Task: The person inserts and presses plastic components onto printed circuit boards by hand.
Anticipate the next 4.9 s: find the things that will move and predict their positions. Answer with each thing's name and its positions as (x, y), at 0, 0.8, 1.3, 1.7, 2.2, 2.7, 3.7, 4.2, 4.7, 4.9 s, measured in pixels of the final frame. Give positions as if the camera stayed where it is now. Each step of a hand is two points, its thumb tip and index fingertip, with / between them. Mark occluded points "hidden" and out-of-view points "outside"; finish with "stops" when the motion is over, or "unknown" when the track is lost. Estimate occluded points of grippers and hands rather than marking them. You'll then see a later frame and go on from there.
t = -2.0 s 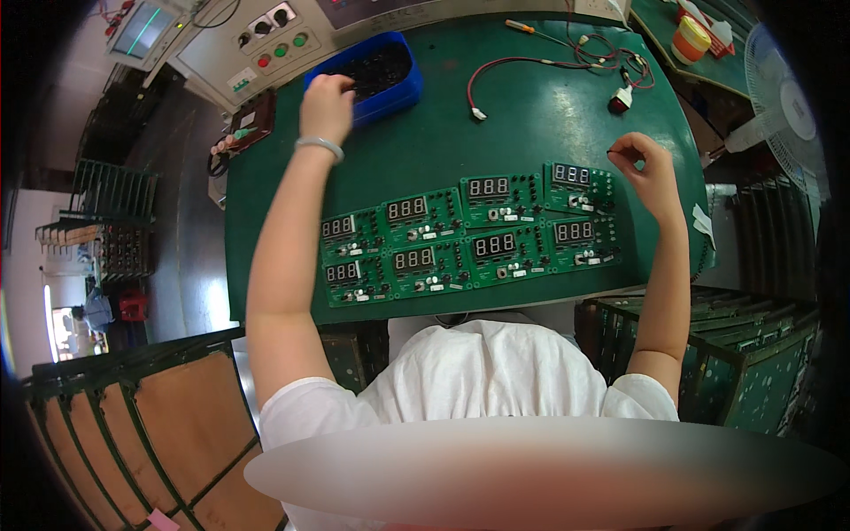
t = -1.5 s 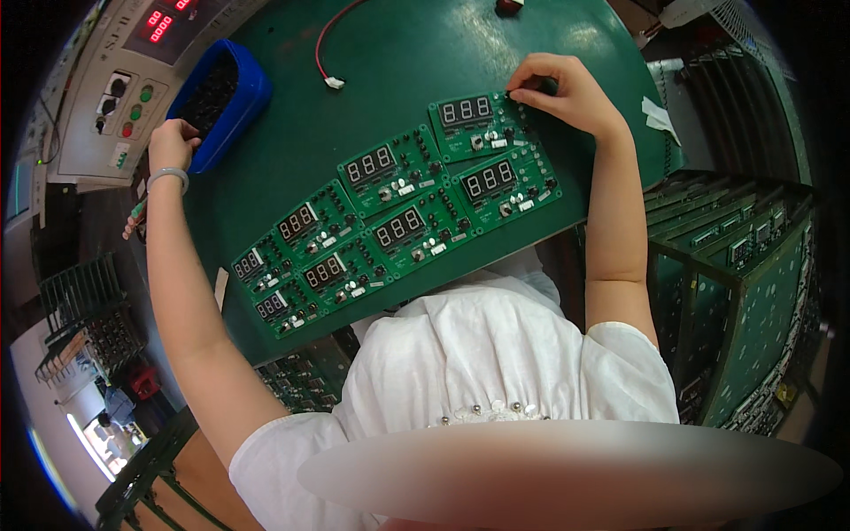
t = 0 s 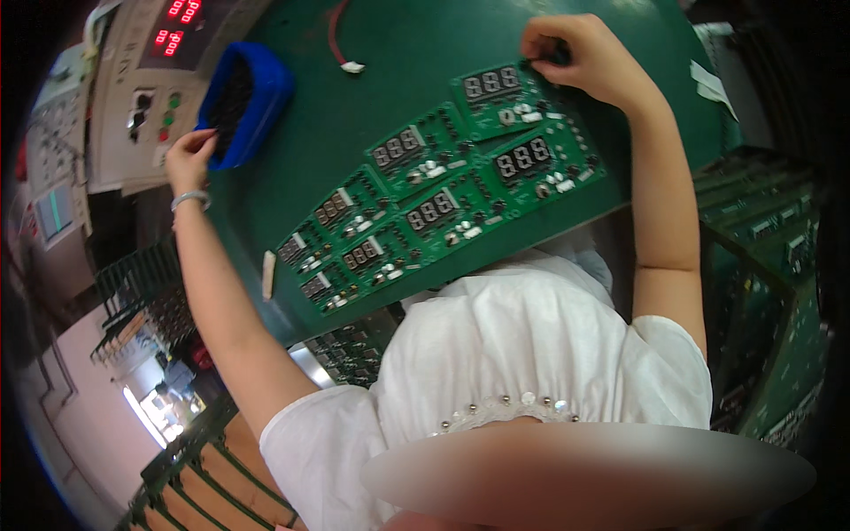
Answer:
small black plastic cap: (526, 62) (509, 72) (519, 54) (520, 66) hidden hidden hidden hidden hidden hidden
handful of black plastic caps: (214, 135) (230, 98) (367, 76) (456, 64) (501, 59) (502, 48) (486, 61) hidden hidden hidden
small black plastic cap: hidden hidden hidden hidden hidden hidden (523, 29) (529, 47) (534, 61) (535, 62)
left hand: (212, 138)/(211, 132) (220, 105)/(216, 93) (349, 78)/(350, 58) (441, 62)/(444, 44) (491, 55)/(494, 39) (496, 48)/(493, 34) (495, 25)/(511, 29) (514, 62)/(510, 49) (519, 82)/(526, 74) (517, 83)/(530, 76)
right hand: (537, 67)/(534, 54) (519, 69)/(513, 60) (528, 56)/(525, 49) (529, 63)/(529, 58) (520, 53)/(520, 40) (522, 55)/(518, 44) (532, 34)/(525, 28) (554, 47)/(546, 39) (557, 63)/(549, 56) (558, 65)/(549, 57)

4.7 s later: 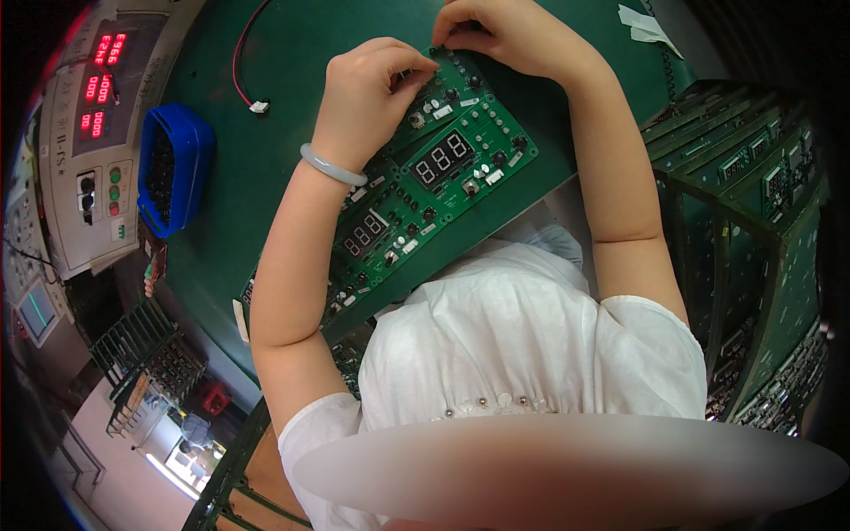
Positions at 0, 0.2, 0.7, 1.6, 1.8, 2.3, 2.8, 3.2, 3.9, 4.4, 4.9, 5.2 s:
handful of black plastic caps: hidden hidden hidden hidden hidden (381, 77) (384, 82) (402, 66) (417, 58) hidden hidden hidden
small black plastic cap: hidden hidden hidden hidden (417, 35) (449, 50) (449, 51) hidden hidden hidden hidden hidden
left hand: (425, 77)/(430, 66) (423, 78)/(435, 67) (411, 57)/(425, 52) (406, 42)/(413, 40) (400, 34)/(423, 32) (376, 63)/(403, 42) (373, 64)/(407, 42) (393, 56)/(402, 32) (410, 43)/outside (403, 77)/(425, 69) (413, 76)/(449, 51) (419, 78)/(454, 53)
right hand: (462, 45)/(452, 40) (463, 47)/(453, 41) (456, 37)/(443, 31) (434, 49)/(430, 36) (441, 37)/(437, 25) (473, 56)/(464, 46) (476, 59)/(463, 48) (441, 61)/(424, 43) (440, 44)/(437, 26) (474, 61)/(465, 54) (482, 61)/(470, 48) (484, 67)/(476, 50)

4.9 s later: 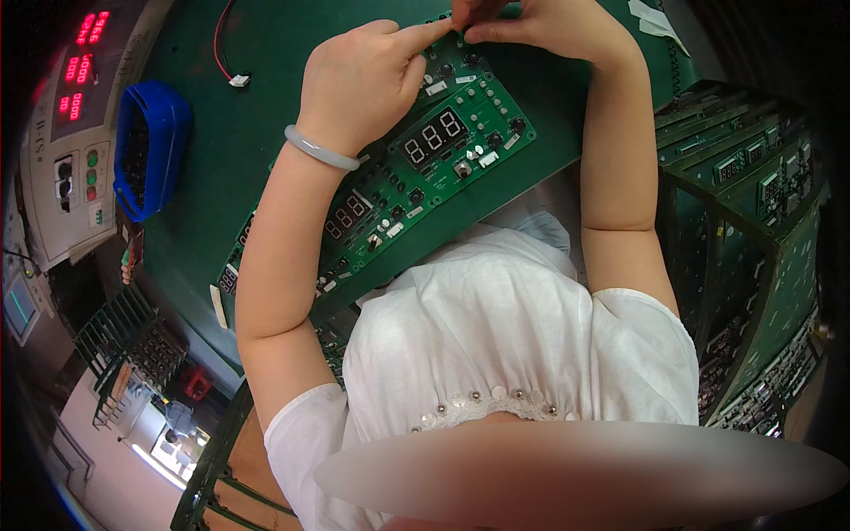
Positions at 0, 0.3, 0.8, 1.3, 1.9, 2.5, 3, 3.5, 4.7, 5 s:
left hand: (406, 50)/(447, 26) (412, 52)/(452, 28) (417, 61)/(457, 35) (362, 148)/(364, 138) (389, 160)/(382, 156) (410, 60)/(397, 60) (430, 52)/(414, 44) (426, 52)/(408, 44) (407, 29)/(386, 33) (419, 37)/(400, 35)
right hand: (483, 38)/(471, 23) (485, 43)/(478, 25) (471, 43)/(484, 18) (467, 49)/(487, 21) (467, 43)/(484, 23) (462, 27)/(477, 23) (462, 29)/(476, 24) (460, 28)/(480, 25) (434, 18)/(471, 17) (431, 17)/(473, 12)

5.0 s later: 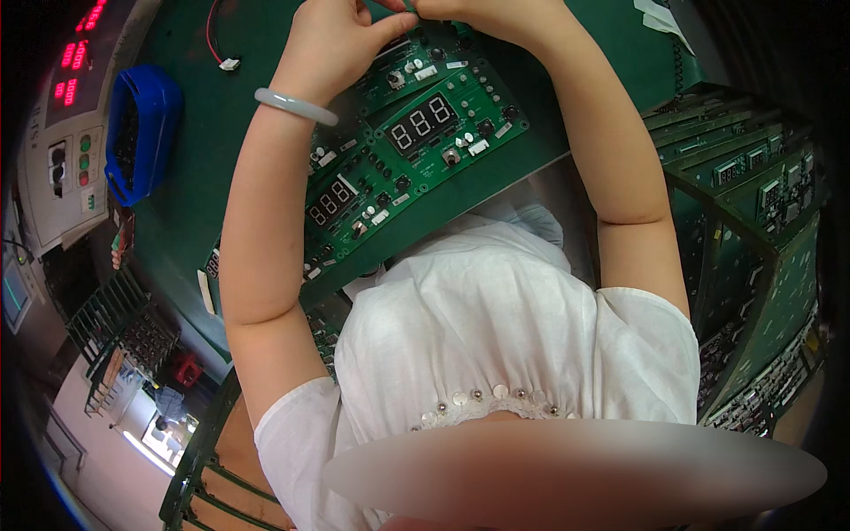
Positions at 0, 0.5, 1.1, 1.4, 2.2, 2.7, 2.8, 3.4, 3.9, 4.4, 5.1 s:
handful of black plastic caps: hidden hidden hidden hidden (346, 153) (348, 216) (347, 218) (344, 221) (338, 247) hidden hidden
left hand: (414, 21)/(394, 19) (413, 30)/(390, 12) (419, 33)/(392, 20) (419, 15)/(398, 7) (320, 179)/(349, 110) (338, 233)/(350, 174) (337, 231)/(348, 173) (339, 230)/(331, 178) (335, 245)/(277, 206) (349, 243)/(274, 202) (348, 256)/(321, 239)
right hand: (427, 2)/outside (444, 17)/(469, 4) (440, 12)/(472, 4) (429, 0)/(473, 1) outside (366, 229)/(344, 227) (369, 224)/(350, 223) (356, 224)/(331, 224) (356, 243)/(333, 250) (370, 249)/(348, 253) (514, 100)/(517, 87)

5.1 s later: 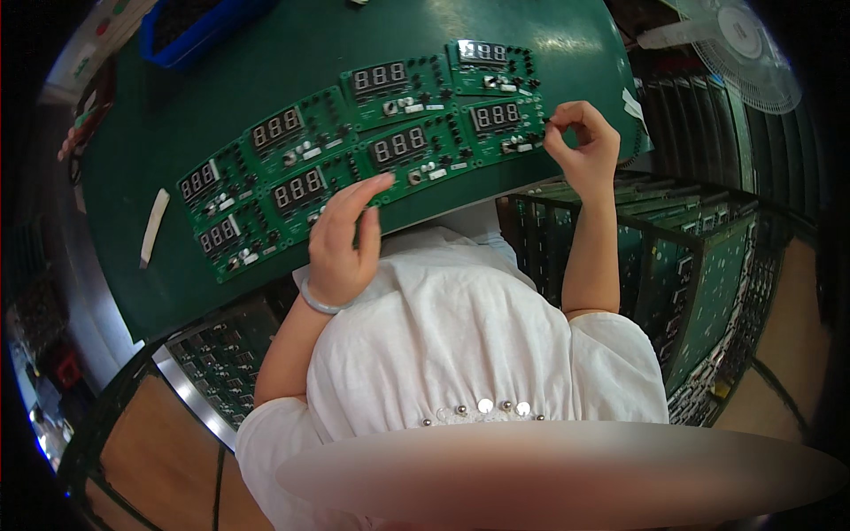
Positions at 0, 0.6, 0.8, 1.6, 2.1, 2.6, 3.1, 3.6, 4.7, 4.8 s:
small black plastic cap: (547, 126) (520, 104) (519, 105) (513, 104) hidden hidden hidden hidden hidden hidden
left hand: (374, 215)/(378, 175) (373, 221)/(383, 215) (377, 223)/(386, 215) (373, 219)/(384, 210) stops
right hand: (545, 131)/(552, 123) (529, 114)/(529, 100) (529, 111)/(526, 100) (528, 106)/(522, 100) (535, 105)/(530, 92) (531, 96)/(528, 89) (542, 106)/(542, 101) (542, 106)/(539, 98) stops

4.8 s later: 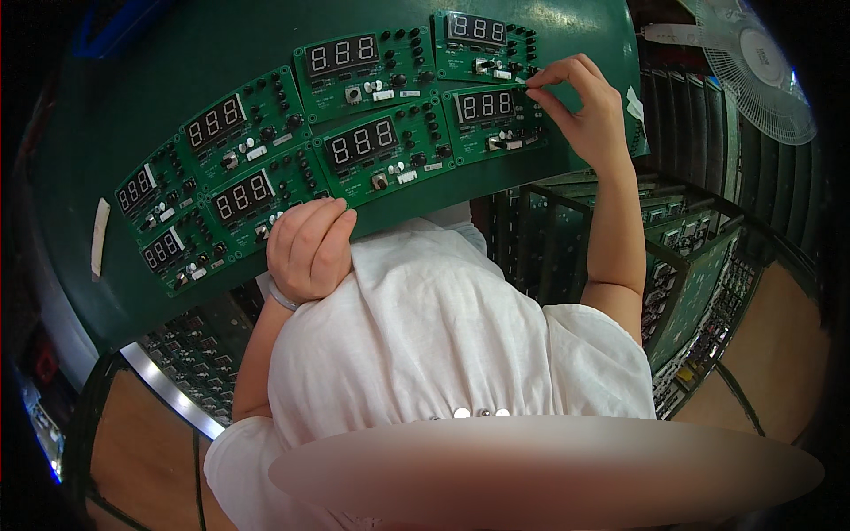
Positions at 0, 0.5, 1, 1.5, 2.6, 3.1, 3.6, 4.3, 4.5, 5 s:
handful of black plastic caps: hidden hidden hidden hidden hidden hidden hidden (446, 132) (482, 134) (488, 126)
left hand: (341, 217)/(350, 211) (337, 218)/(350, 210) (340, 218)/(352, 211) (348, 222)/(357, 212) (367, 248)/(374, 222) (382, 235)/(383, 205) (361, 242)/(367, 224) (434, 116)/(471, 107) (467, 113)/(497, 111) (486, 113)/(500, 109)
right hand: (535, 91)/(540, 79) (531, 91)/(536, 85) (523, 95)/(528, 83) (539, 88)/(538, 78) outside outside unknown

